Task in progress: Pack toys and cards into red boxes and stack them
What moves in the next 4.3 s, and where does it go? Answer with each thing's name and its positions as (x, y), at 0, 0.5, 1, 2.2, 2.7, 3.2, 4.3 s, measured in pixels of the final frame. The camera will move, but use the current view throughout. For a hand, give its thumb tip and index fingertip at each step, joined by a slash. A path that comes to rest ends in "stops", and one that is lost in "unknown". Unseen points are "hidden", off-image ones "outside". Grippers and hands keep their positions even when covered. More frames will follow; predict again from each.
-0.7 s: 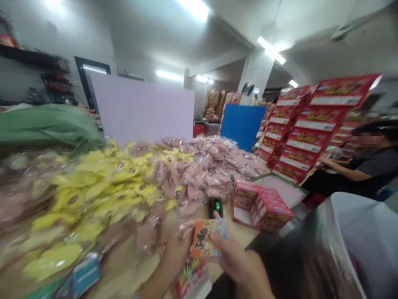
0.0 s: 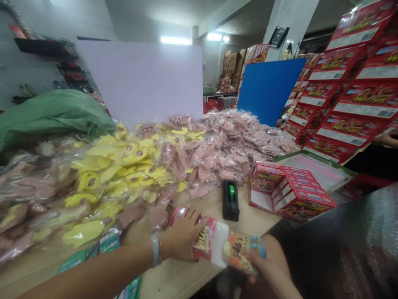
red printed toy box: (202, 237) (223, 291) hidden outside outside outside (198, 216)
left hand: (203, 262)/(214, 221) outside/(213, 239) unknown
right hand: (238, 246)/(237, 246) (214, 286)/(212, 298) unknown

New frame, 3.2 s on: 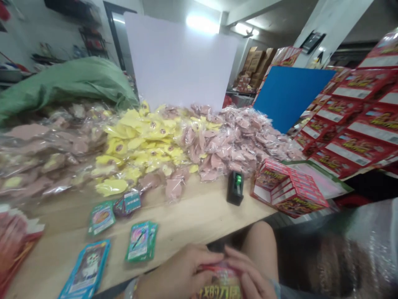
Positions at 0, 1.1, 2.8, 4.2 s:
red printed toy box: (219, 284) (215, 191) (279, 172) (270, 182)
red printed toy box: hidden hidden (267, 218) (236, 272)
left hand: (215, 268)/(232, 263) (210, 195)/(213, 189) (288, 217)/(279, 192) (221, 252)/(214, 229)
right hand: (253, 257)/(240, 241) (237, 197)/(238, 205) (283, 171)/(291, 169) (241, 254)/(223, 240)

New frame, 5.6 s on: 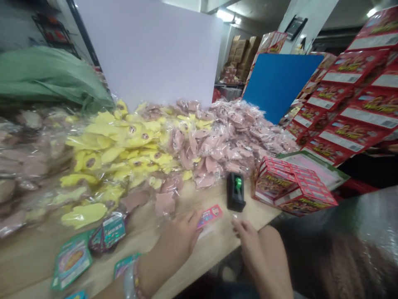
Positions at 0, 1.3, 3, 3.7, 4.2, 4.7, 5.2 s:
red printed toy box: (208, 218) (196, 222) (196, 222) (216, 233) (206, 238) (238, 296) outside
bunch of cards and bagged toys with orange card on top: hidden hidden hidden (258, 241) (238, 242) hidden hidden
left hand: (200, 225)/(206, 210) (71, 270)/(84, 264) (90, 217)/(87, 206) (222, 259)/(227, 214) (222, 262)/(222, 218) outside/(217, 238) outside/(229, 291)
right hand: (231, 214)/(228, 225) (111, 243)/(113, 247) unknown

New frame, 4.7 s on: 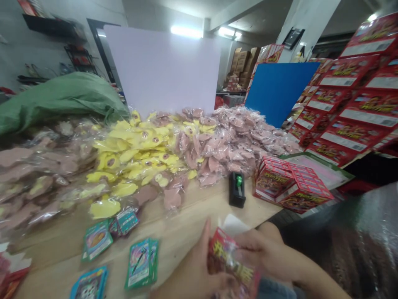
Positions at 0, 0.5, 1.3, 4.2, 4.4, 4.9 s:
red printed toy box: (233, 261) (248, 288) (221, 298) (276, 174) (275, 174) (273, 184)
red printed toy box: hidden hidden hidden (275, 219) (270, 219) (261, 234)
left hand: (236, 280)/(218, 222) outside/(228, 268) outside/(216, 249) (298, 221)/(286, 194) (290, 221)/(280, 198) (256, 224)/(230, 201)
right hand: (229, 252)/(226, 262) (259, 268)/(238, 259) outside/(222, 277) (274, 178)/(282, 174) (274, 180)/(275, 172) unknown

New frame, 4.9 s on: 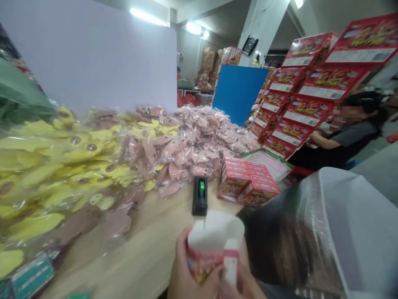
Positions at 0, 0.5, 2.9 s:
red printed toy box: (210, 259) outside (160, 238)
left hand: (205, 248)/(181, 222) outside/(176, 291) (149, 250)/(161, 232)

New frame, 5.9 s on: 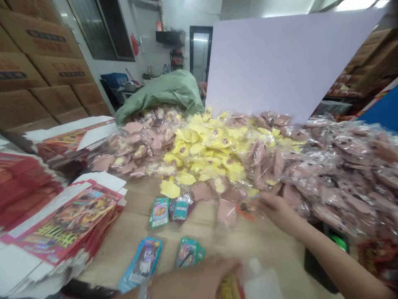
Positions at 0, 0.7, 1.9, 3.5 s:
red printed toy box: (232, 286) (231, 258) outside (307, 268)
bunch of cards and bagged toys with orange card on top: (248, 208) (285, 251) hidden hidden
left hand: outside/(242, 265) (246, 288)/(233, 224) unknown
right hand: (252, 200)/(252, 205) (307, 240)/(303, 247) outside outside

